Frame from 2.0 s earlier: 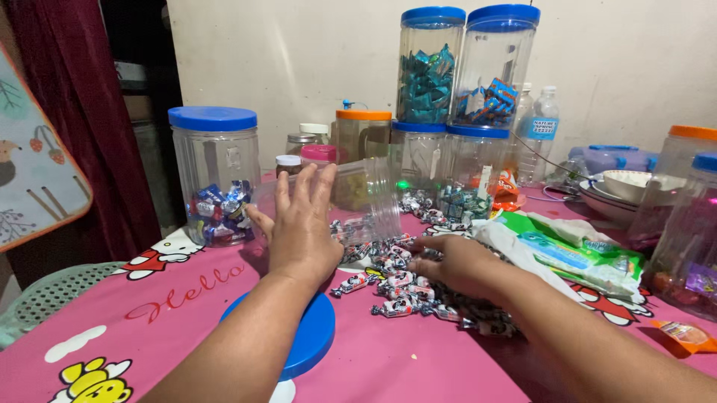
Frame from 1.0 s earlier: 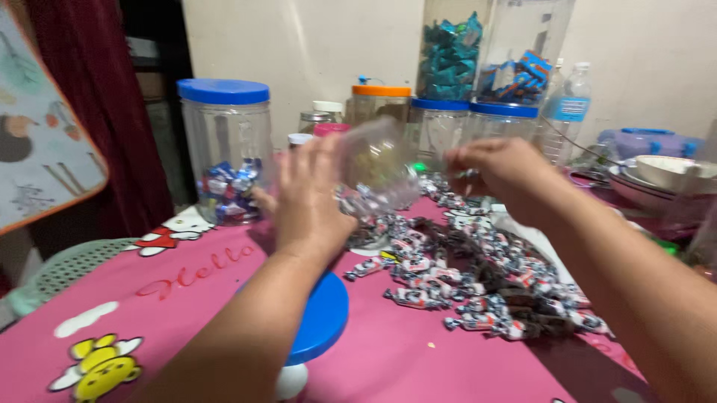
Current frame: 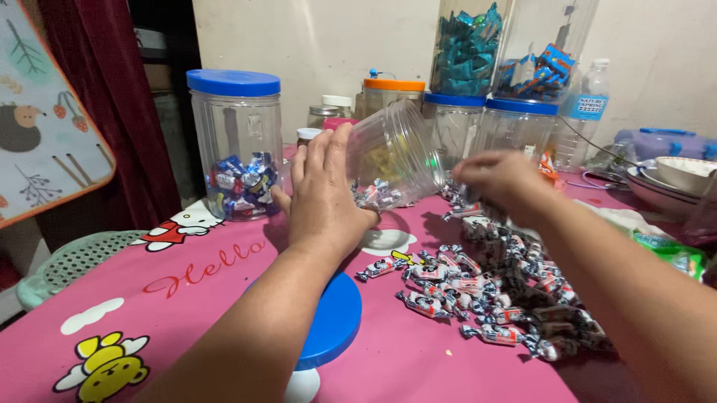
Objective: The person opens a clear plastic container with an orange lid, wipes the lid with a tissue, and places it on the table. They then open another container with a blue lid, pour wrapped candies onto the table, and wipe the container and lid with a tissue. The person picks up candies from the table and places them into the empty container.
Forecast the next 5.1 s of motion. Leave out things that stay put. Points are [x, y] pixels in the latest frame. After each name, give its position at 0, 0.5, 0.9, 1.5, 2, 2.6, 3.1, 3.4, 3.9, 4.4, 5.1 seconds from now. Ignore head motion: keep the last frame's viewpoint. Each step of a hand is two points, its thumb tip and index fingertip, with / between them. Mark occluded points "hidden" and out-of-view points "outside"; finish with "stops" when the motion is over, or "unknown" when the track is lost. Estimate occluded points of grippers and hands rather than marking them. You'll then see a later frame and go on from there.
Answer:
open clear plastic jar: [370, 168] [368, 175] [391, 171] [401, 170] [387, 173] [378, 167] [383, 179] [381, 175] [358, 163] [359, 159] [360, 170]
handful of white wrapped candies: hidden hidden hidden hidden hidden hidden [400, 258] [400, 258] [400, 258] [420, 249] [425, 152]
left hand: [376, 220]/[347, 123] [373, 226]/[353, 128] [389, 224]/[374, 125] [399, 222]/[381, 130] [386, 224]/[364, 131] [381, 221]/[354, 129] [380, 232]/[366, 136] [384, 227]/[366, 130] [365, 214]/[323, 124] [369, 205]/[316, 124] [369, 220]/[337, 126]
right hand: [453, 176]/[454, 174] [421, 124]/[413, 124] [551, 234]/[558, 219] [543, 296]/[522, 230] [491, 231]/[487, 209] [479, 234]/[467, 199] [493, 227]/[481, 217] [465, 147]/[452, 139] [430, 206]/[430, 188] [414, 267]/[409, 239] [398, 125]/[389, 119]

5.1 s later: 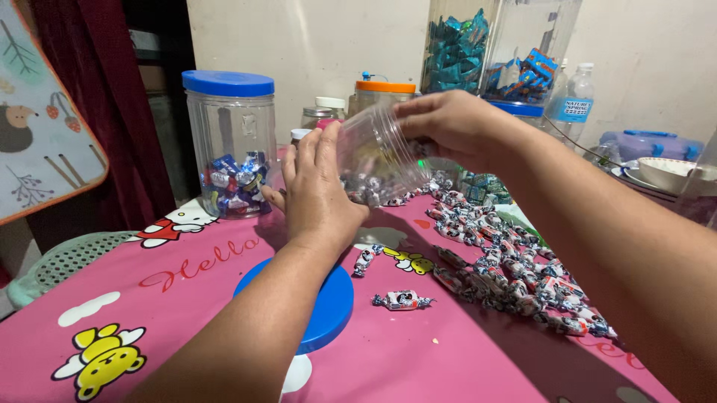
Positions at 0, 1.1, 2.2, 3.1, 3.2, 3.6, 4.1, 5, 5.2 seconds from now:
open clear plastic jar: [358, 165] [357, 156] [369, 170] [367, 169] [379, 154] [377, 157] [375, 157] [353, 161] [348, 167]
handful of white wrapped candies: [549, 297] [549, 297] [531, 253] [508, 212] [510, 197] [505, 103] [449, 134] hidden hidden
left hand: [367, 214]/[336, 122] [385, 194]/[307, 130] [399, 191]/[341, 144] [400, 200]/[321, 136] [391, 209]/[328, 124] [376, 214]/[337, 118] [385, 220]/[341, 119] [385, 185]/[302, 132] [380, 186]/[304, 143]
right hand: [395, 121]/[386, 116] [463, 240]/[456, 224] [536, 261]/[519, 235] [486, 221]/[495, 215] [490, 205]/[502, 205] [487, 104]/[488, 113] [413, 128]/[406, 121] [456, 217]/[460, 208] [449, 199]/[457, 195]

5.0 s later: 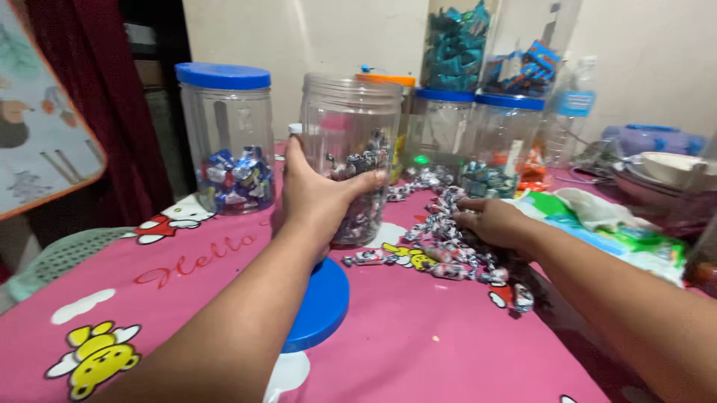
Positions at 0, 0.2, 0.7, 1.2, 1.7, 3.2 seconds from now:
open clear plastic jar: [350, 159] [345, 165] [348, 161] [379, 156] [381, 157] [364, 147]
handful of white wrapped candies: [431, 185] [431, 185] [417, 191] [485, 146] [473, 113] hidden
left hand: [383, 184]/[298, 130] [378, 185]/[300, 140] [381, 183]/[300, 137] [381, 215]/[355, 116] [385, 211]/[353, 118] [382, 205]/[329, 114]
right hand: [457, 214]/[460, 205] [449, 196]/[457, 192] [409, 211]/[418, 200] [485, 118]/[480, 130] [479, 94]/[472, 107] [445, 135]/[453, 152]

